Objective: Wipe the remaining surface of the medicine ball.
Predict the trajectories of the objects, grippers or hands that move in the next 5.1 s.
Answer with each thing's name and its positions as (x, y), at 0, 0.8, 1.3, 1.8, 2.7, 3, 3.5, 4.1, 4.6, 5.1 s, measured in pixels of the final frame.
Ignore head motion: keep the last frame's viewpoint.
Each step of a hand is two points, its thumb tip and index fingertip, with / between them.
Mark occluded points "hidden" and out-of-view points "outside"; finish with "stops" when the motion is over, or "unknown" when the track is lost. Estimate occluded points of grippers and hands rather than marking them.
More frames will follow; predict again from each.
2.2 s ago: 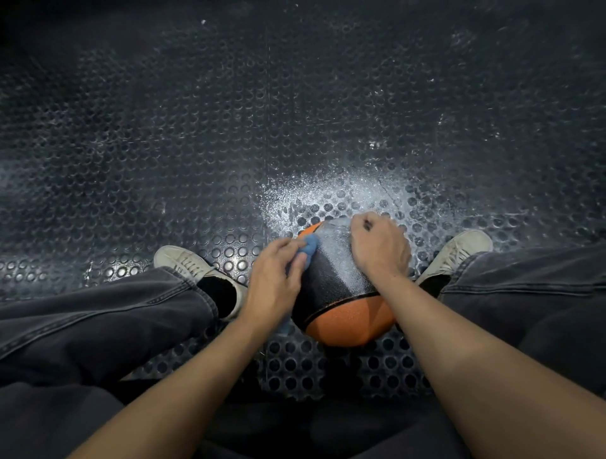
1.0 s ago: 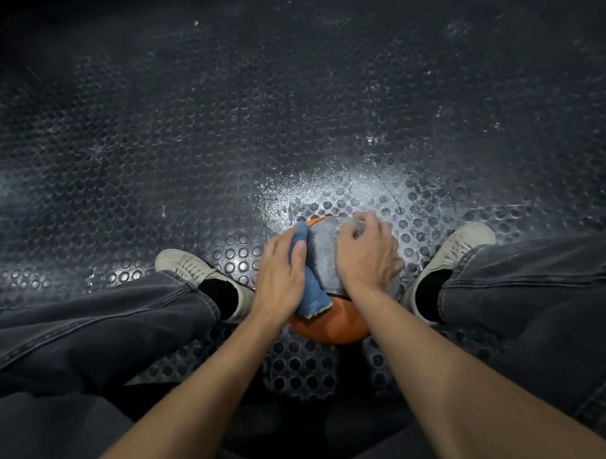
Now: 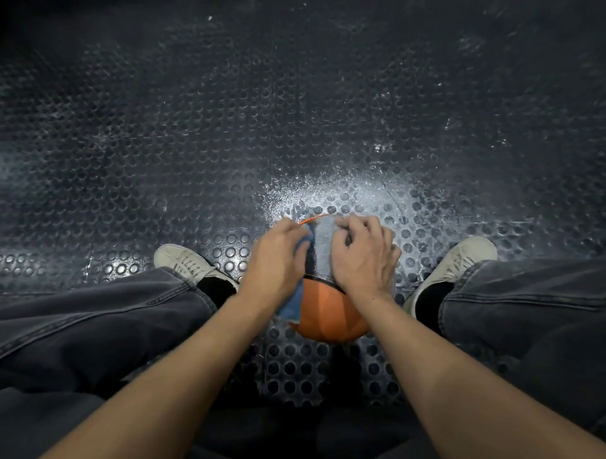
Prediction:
orange and black medicine ball: (334, 278) (335, 277) (338, 282) (341, 283) (336, 292) stops
blue cleaning cloth: (294, 289) (298, 316) (335, 284) (304, 293) (286, 339) (288, 330) (292, 301) (293, 322) (290, 338) (275, 300)
left hand: (305, 238)/(309, 237) (320, 259)/(326, 255) (329, 294)/(335, 288) (319, 237)/(326, 235) (318, 278)/(323, 275) (309, 267)/(312, 269) (299, 244)/(303, 253) (308, 257)/(315, 260) (311, 273)/(314, 277) (288, 250)/(294, 243)
right hand: (344, 227)/(336, 225) (352, 223)/(342, 221) (370, 220)/(361, 231) (363, 224)/(347, 230) (352, 235)/(341, 227) (343, 239)/(332, 231) (341, 236)/(331, 232) (346, 238)/(338, 237) (344, 237)/(338, 243) (341, 232)/(334, 238)

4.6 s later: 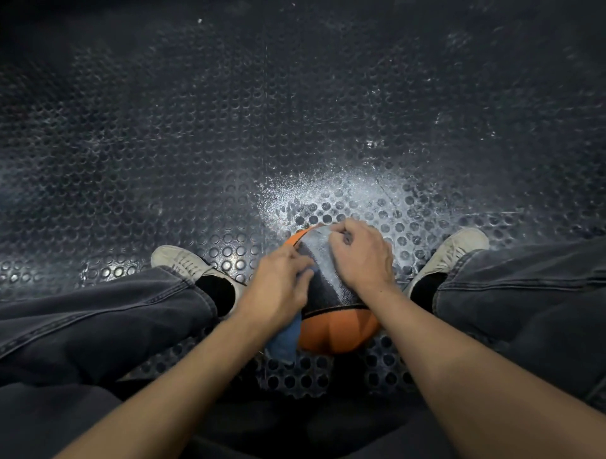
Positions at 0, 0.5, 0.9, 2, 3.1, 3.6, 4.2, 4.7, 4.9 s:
blue cleaning cloth: (287, 331) (272, 295) (244, 255) (274, 277) (303, 251) (252, 249) (320, 274) (328, 236) (326, 260)
left hand: (306, 266)/(309, 271) (282, 245)/(288, 238) (249, 247)/(254, 211) (281, 236)/(281, 243) (296, 243)/(306, 238) (263, 218)/(264, 207) (325, 277)/(329, 268) (326, 234)/(332, 240) (322, 251)/(334, 255)
right hand: (337, 231)/(331, 237) (334, 226)/(327, 232) (336, 225)/(332, 233) (331, 225)/(330, 240) (347, 216)/(346, 231) (369, 218)/(361, 232) (356, 222)/(347, 217) (353, 224)/(338, 217) (357, 222)/(338, 217)

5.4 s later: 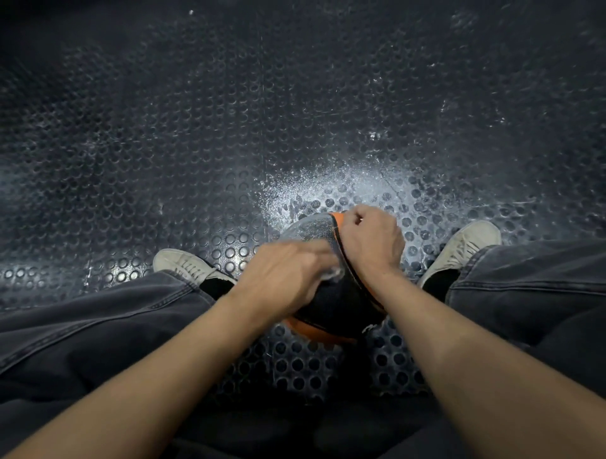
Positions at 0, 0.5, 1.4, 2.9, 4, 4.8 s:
blue cleaning cloth: (332, 274) (328, 224) (325, 248) (331, 228) (326, 282) (314, 252)
left hand: (325, 264)/(335, 267) (329, 215)/(335, 217) (321, 243)/(333, 243) (325, 218)/(330, 224) (330, 279)/(337, 277) (311, 258)/(312, 245)
right hand: (356, 212)/(345, 219) (346, 215)/(335, 207) (353, 207)/(337, 204) (352, 214)/(337, 210) (359, 214)/(343, 210) (360, 217)/(346, 214)

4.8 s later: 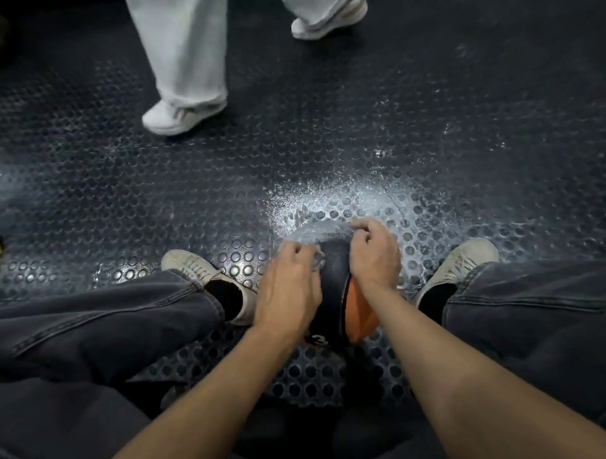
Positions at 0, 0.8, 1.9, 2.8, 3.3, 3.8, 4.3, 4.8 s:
orange and black medicine ball: (331, 283) (313, 291) (309, 308) (314, 312) (314, 315) (319, 318) (314, 316) (314, 314)
blue cleaning cloth: (316, 257) (269, 289) (262, 303) (265, 312) (261, 299) (269, 312) (265, 313) (265, 303)
left hand: (314, 263)/(315, 250) (278, 270)/(278, 259) (275, 252)/(277, 255) (288, 279)/(289, 286) (277, 257)/(279, 260) (280, 281)/(291, 279) (276, 264)/(277, 270) (282, 257)/(282, 266)
right hand: (362, 228)/(349, 224) (313, 232)/(302, 228) (316, 245)/(310, 236) (316, 247)/(307, 248) (309, 250)/(299, 249) (310, 249)/(301, 249) (309, 249)/(303, 256) (313, 253)/(308, 247)

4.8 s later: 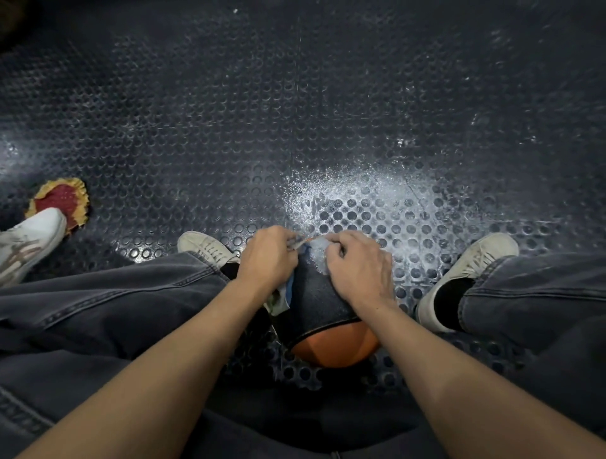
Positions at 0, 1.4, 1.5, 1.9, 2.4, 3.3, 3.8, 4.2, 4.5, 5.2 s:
blue cleaning cloth: (284, 287) (266, 228) (282, 246) (292, 241) (306, 252) (298, 244) (306, 252) (298, 236) (296, 237) (284, 237)
left hand: (302, 243)/(302, 251) (259, 239)/(262, 221) (281, 259)/(282, 241) (301, 245)/(300, 249) (311, 258)/(303, 271) (297, 245)/(293, 258) (308, 254)/(304, 264) (303, 234)/(292, 248) (301, 236)/(293, 250) (289, 239)/(280, 253)
right hand: (334, 240)/(328, 234) (337, 235)/(332, 234) (336, 236)/(331, 236) (339, 235)/(334, 238) (341, 235)/(337, 241) (346, 237)/(339, 231) (345, 234)/(336, 232) (341, 233)/(332, 232) (340, 234)/(332, 233) (334, 235)/(323, 234)

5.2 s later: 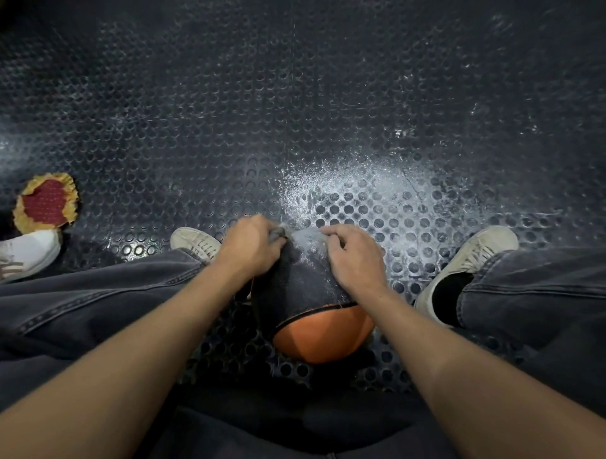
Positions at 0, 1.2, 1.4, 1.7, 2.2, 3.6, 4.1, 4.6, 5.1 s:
orange and black medicine ball: (317, 294) (311, 296) (311, 298) (312, 295) (319, 291) (329, 284) (326, 283) (319, 281) (315, 281)
blue cleaning cloth: (278, 234) (265, 242) (273, 246) (273, 242) (282, 245) (296, 225) (286, 237) (288, 230) (280, 237)
left hand: (283, 236)/(274, 250) (275, 245)/(267, 260) (279, 251)/(269, 265) (279, 243)/(273, 260) (289, 248)/(281, 265) (297, 230)/(311, 232) (310, 244)/(321, 235) (309, 241)/(322, 242) (309, 257)/(323, 251)
right hand: (330, 232)/(319, 230) (321, 231)/(313, 230) (310, 243)/(296, 236) (314, 236)/(299, 233) (338, 229)/(321, 226) (364, 226)/(343, 221) (363, 226)/(344, 225) (349, 224)/(329, 218) (343, 224)/(324, 217)

